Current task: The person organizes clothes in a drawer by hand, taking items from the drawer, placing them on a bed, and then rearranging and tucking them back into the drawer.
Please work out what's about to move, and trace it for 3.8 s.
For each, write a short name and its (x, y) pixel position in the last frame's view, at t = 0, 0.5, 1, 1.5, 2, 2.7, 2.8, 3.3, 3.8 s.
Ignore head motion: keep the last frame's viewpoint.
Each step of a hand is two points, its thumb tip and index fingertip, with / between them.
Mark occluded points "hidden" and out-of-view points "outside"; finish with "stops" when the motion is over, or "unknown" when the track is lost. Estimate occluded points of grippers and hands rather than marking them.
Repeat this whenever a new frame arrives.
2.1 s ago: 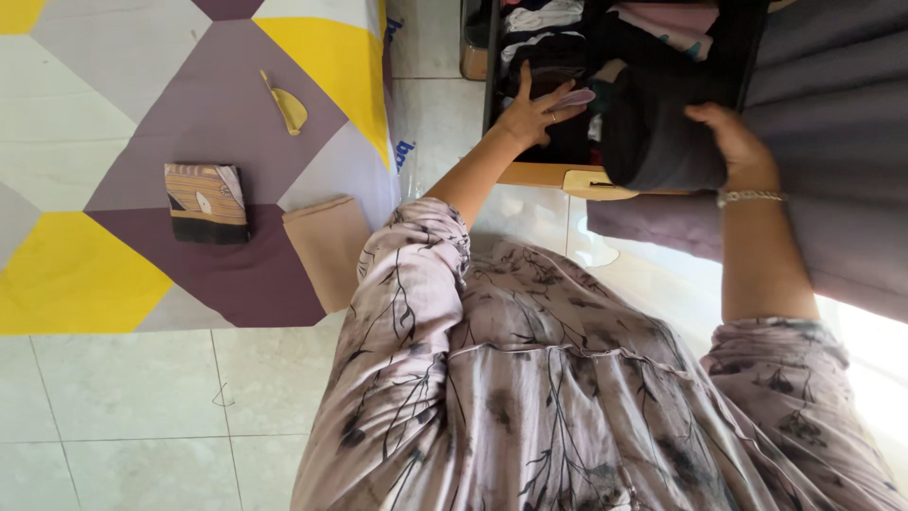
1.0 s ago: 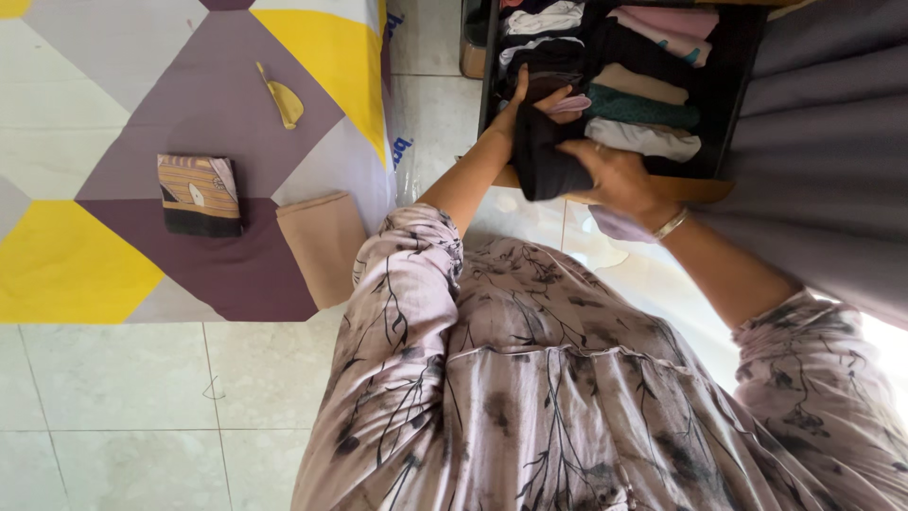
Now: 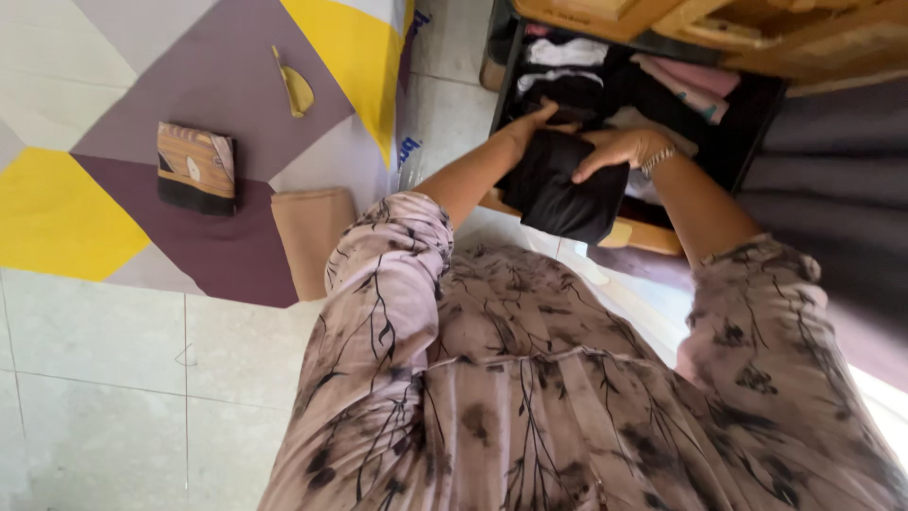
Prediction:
black folded garment: (567, 185) (560, 189) (549, 184) (537, 162) (534, 157) (544, 145) (544, 152) (553, 150) (535, 147)
pale lilac folded garment: hidden hidden (584, 141) (559, 129) stops
left hand: (540, 158)/(564, 145) (537, 151)/(567, 150) (558, 147)/(580, 145) (571, 201)/(557, 203) (559, 190)/(543, 191) (539, 177)/(529, 182) (538, 177)/(528, 182) (535, 176)/(525, 175) (524, 171)/(515, 169)
right hand: (578, 178)/(559, 161) (569, 189)/(558, 172) (568, 196)/(560, 153) (555, 178)/(552, 144) (547, 176)/(544, 146) (545, 170)/(554, 136) (547, 172)/(555, 142) (566, 192)/(546, 186) (530, 170)/(539, 179)

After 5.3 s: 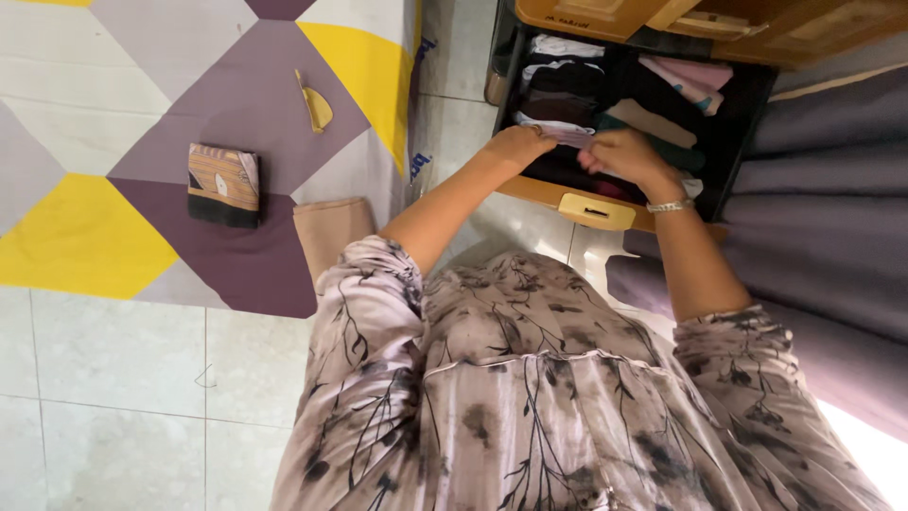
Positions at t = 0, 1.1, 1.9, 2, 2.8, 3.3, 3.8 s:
drawer with wooden front: (627, 131) (627, 131) (659, 94) (671, 88) (776, 60) stops
pale lilac folded garment: (562, 132) (538, 112) (586, 117) stops
black rolled garment: (660, 97) (660, 97) (660, 97) (660, 97) (725, 59) (703, 69) (712, 71)
left hand: (541, 143)/(548, 137) (539, 153)/(535, 153) (560, 160)/(543, 153) (554, 191)/(546, 174) (666, 81)/(663, 46) (629, 76)/(630, 54) (649, 74)/(662, 47)
right hand: (587, 159)/(578, 163) (555, 137)/(555, 127) (589, 177)/(610, 188) (592, 174)/(612, 186) (690, 102)/(712, 76) (704, 98)/(712, 77) (690, 104)/(702, 69)

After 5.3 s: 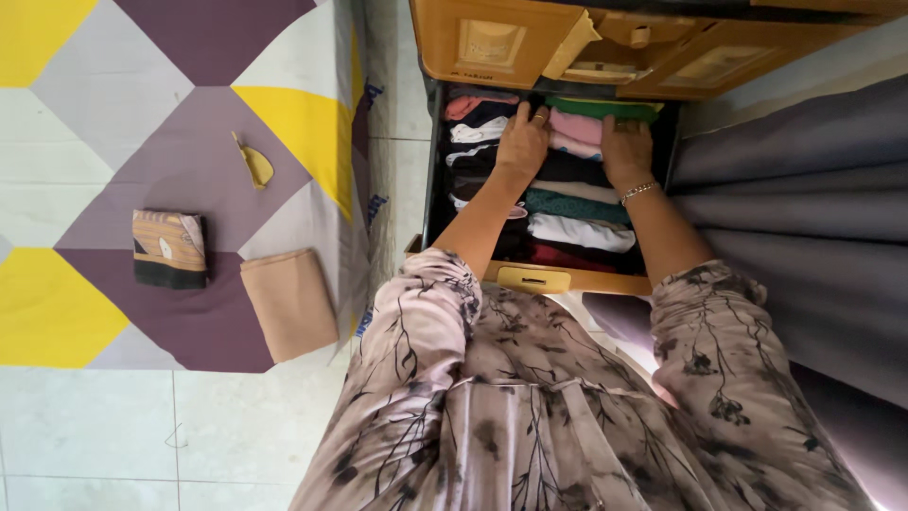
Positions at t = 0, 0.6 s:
left hand: (544, 132)/(546, 119) (534, 149)/(534, 128)
right hand: (609, 145)/(608, 129) (603, 171)/(602, 135)

